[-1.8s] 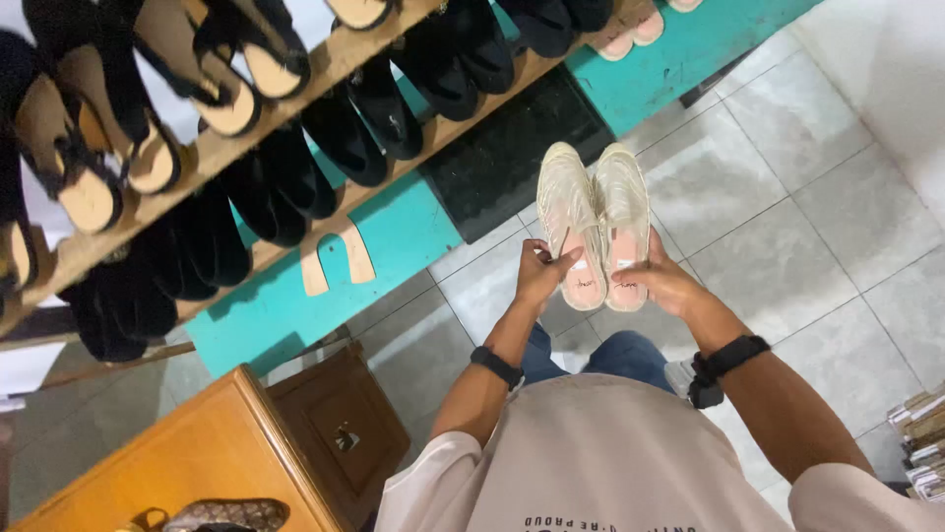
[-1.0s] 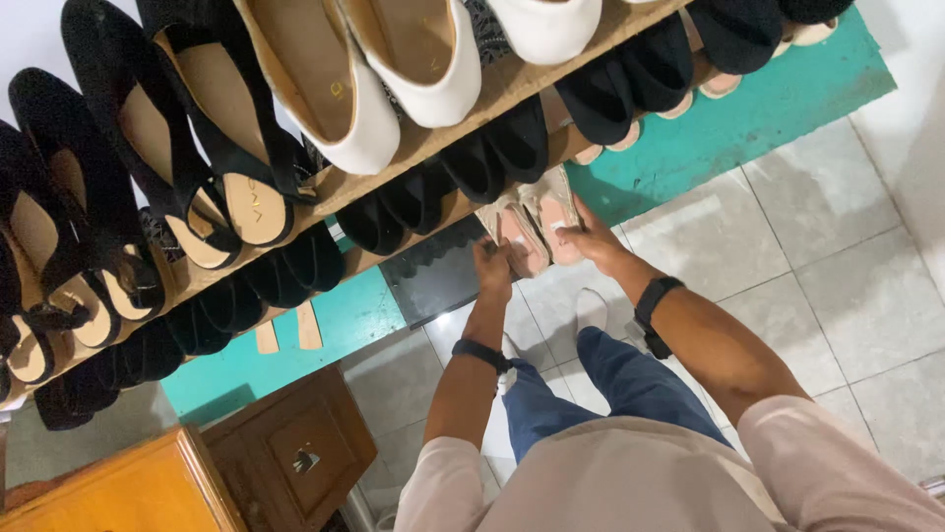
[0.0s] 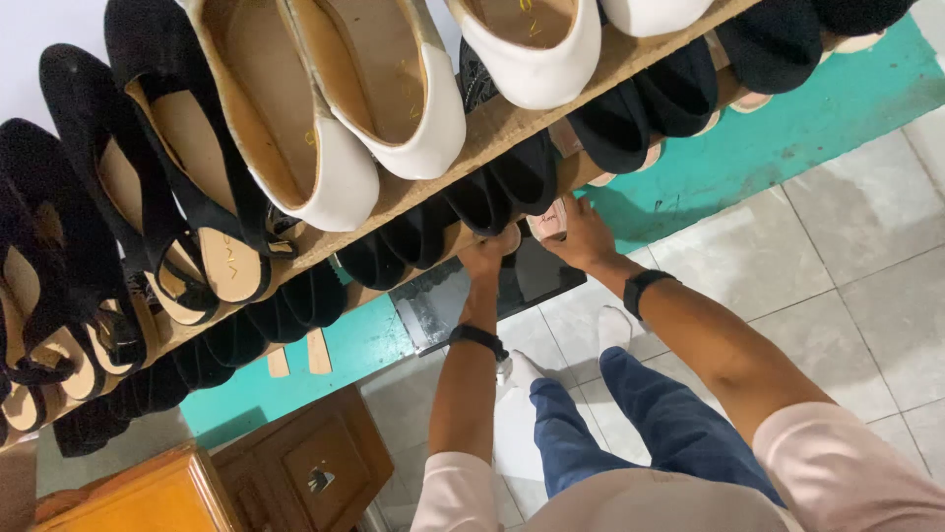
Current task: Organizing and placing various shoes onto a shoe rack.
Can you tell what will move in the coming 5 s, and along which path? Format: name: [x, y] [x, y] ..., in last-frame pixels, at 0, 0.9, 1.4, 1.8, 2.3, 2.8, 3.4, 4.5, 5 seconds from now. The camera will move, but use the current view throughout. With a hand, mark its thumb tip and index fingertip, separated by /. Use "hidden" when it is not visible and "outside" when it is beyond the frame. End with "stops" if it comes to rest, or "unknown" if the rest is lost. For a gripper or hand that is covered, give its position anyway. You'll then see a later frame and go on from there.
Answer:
left hand: [498, 220]/[481, 207] [512, 243]/[490, 225] [487, 356]/[481, 340] [420, 480]/[417, 467] outside outside outside outside outside
right hand: [547, 243]/[565, 191] [562, 223]/[566, 181] [602, 282]/[605, 259] [516, 397]/[509, 379] outside outside outside outside outside

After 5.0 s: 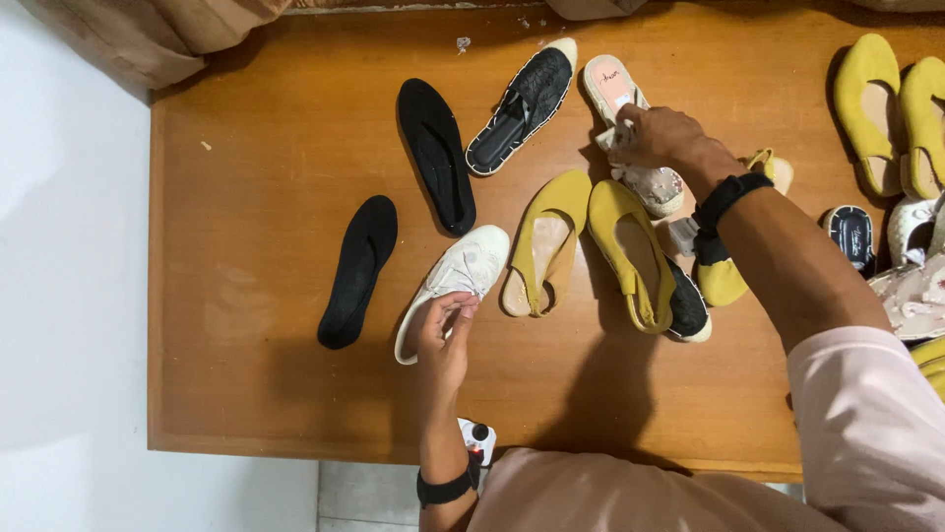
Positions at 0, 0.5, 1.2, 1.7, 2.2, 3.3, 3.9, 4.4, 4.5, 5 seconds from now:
floral embroidered mesh mule: [632, 140] [682, 138] [664, 312] [658, 313] [672, 317] [687, 320] [733, 365] outside outside outside
floral embroidered mesh mule: [912, 296] [912, 296] [912, 296] [921, 290] [885, 279] [775, 271] [761, 314] outside outside outside
left hand: [468, 306]/[470, 298] [495, 316]/[493, 305] [625, 370]/[607, 328] [624, 350]/[616, 347] [643, 353]/[629, 354] [647, 367]/[642, 352] [690, 416]/[688, 401] outside/[884, 531] outside outside
right hand: [613, 161]/[621, 122] [708, 162]/[707, 148] [815, 340]/[807, 318] outside outside [821, 371]/[800, 356] [775, 422]/[760, 405] outside outside outside

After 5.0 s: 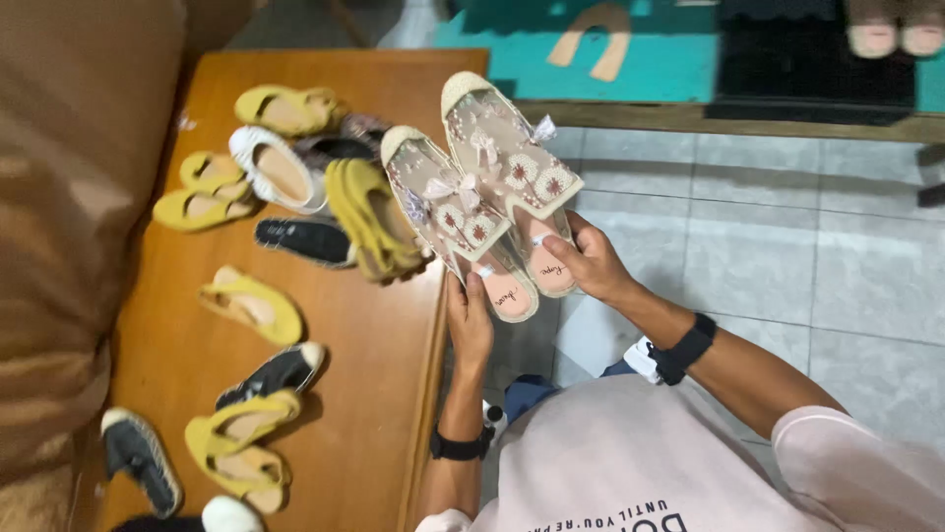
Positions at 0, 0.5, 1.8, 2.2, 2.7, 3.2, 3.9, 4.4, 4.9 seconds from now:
floral embroidered mesh mule: [456, 222] [722, 140] [809, 59] [792, 28] [771, 18] outside [796, 2] [798, 4] outside
floral embroidered mesh mule: [514, 177] [803, 123] [848, 72] [830, 40] [837, 16] [840, 8] [835, 5] stops
left hand: [471, 273]/[460, 246] [696, 217]/[693, 211] [776, 104]/[761, 124] [766, 49]/[757, 71] [752, 41]/[736, 30] [778, 53]/[750, 7] [791, 37]/[760, 14] [796, 33]/[767, 22] [807, 32]/[771, 9]
right hand: [549, 236]/[542, 211] [792, 211]/[773, 195] [847, 117]/[832, 114] [832, 54]/[819, 56] [836, 21]/[851, 5] [812, 47]/outside [813, 25]/outside stops

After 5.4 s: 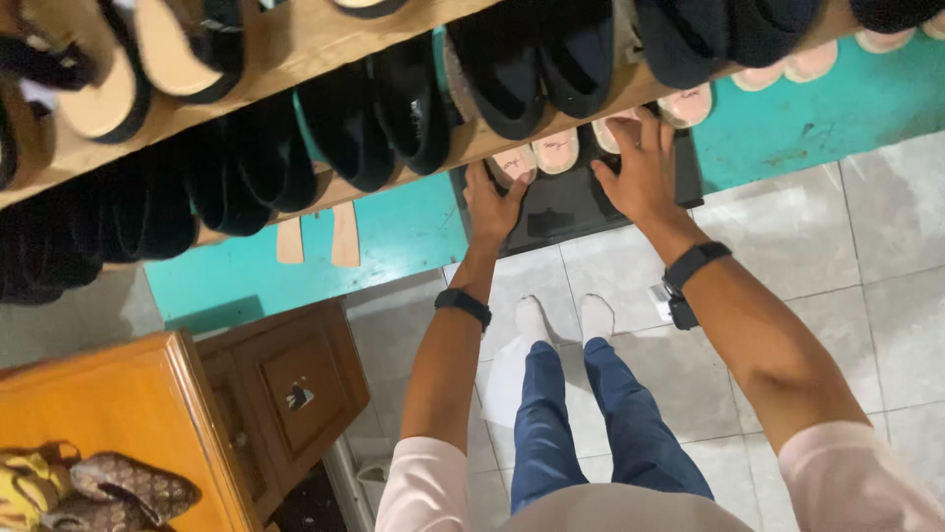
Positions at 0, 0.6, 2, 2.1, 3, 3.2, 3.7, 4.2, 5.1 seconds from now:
cream lace mule with pink insole: [611, 133] [617, 126] [619, 174] [619, 174] hidden hidden hidden hidden hidden
floral embroidered mesh mule: [512, 163] [529, 151] [511, 192] [511, 192] hidden hidden hidden hidden hidden
left hand: [529, 177]/[483, 146] [563, 165]/[489, 147] outside outside outside outside outside outside outside
right hand: [595, 166]/[607, 123] [609, 148]/[630, 112] [543, 389]/[530, 377] [504, 477]/[491, 463] outside outside outside outside outside

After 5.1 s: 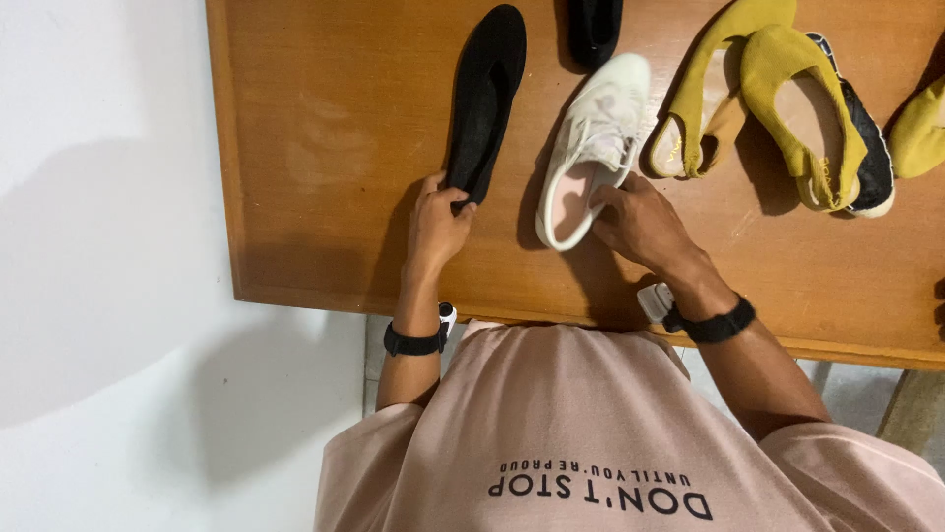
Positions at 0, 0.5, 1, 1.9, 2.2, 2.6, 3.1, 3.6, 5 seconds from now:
black ballet flat: [484, 103] [528, 163] [507, 148] [492, 33] [487, 29] [498, 45] [542, 58] [445, 162] [441, 170]
black ballet flat: [594, 30] [594, 30] outside [552, 22] [547, 19] [548, 24] [597, 33] [489, 125] [484, 138]
white lace-up sneaker: [594, 149] [589, 221] stops
left hand: [473, 205]/[464, 196] [513, 236]/[503, 238] [502, 227]/[482, 186] [520, 117]/[497, 79] [519, 116]/[502, 73] [537, 118]/[478, 61] [574, 159]/[520, 85] [470, 215]/[430, 179] outside
right hand: [594, 221]/[591, 198] [641, 253]/[620, 249] [601, 81]/outside [587, 125]/[574, 102] [546, 107]/[570, 109] [577, 86]/[583, 90] [626, 135]/[655, 88] [533, 197]/[538, 167] outside

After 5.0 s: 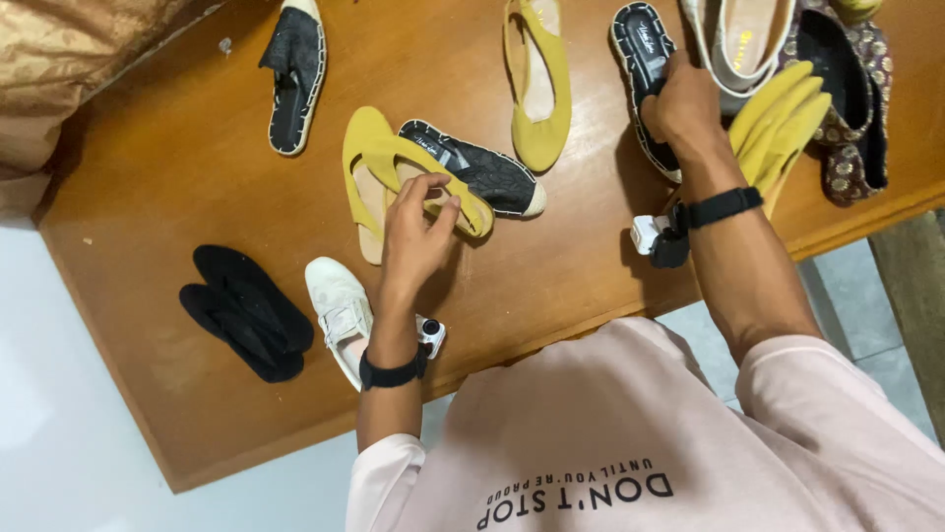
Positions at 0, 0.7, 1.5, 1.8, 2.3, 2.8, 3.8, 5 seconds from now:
black espadrille mule: [650, 86] [513, 231] [439, 307] [439, 307] [439, 307] [439, 307] [475, 318] [533, 294]
black espadrille mule: [295, 77] [295, 77] [295, 77] [295, 77] [278, 65] [284, 105] [604, 202] [585, 276]
left hand: [454, 198]/[446, 179] [394, 240]/[393, 229] [358, 327]/[345, 312] [342, 335]/[334, 309] [219, 343]/[220, 326] [255, 340]/[255, 321] [459, 347]/[441, 316] [548, 336]/[513, 311]
right hand: [658, 102]/[670, 73] [538, 241]/[527, 229] [333, 267]/[323, 248] [258, 122]/[276, 123] [252, 121]/[269, 54] [266, 129]/[303, 88] [590, 272]/[635, 216] [598, 338]/[616, 284]

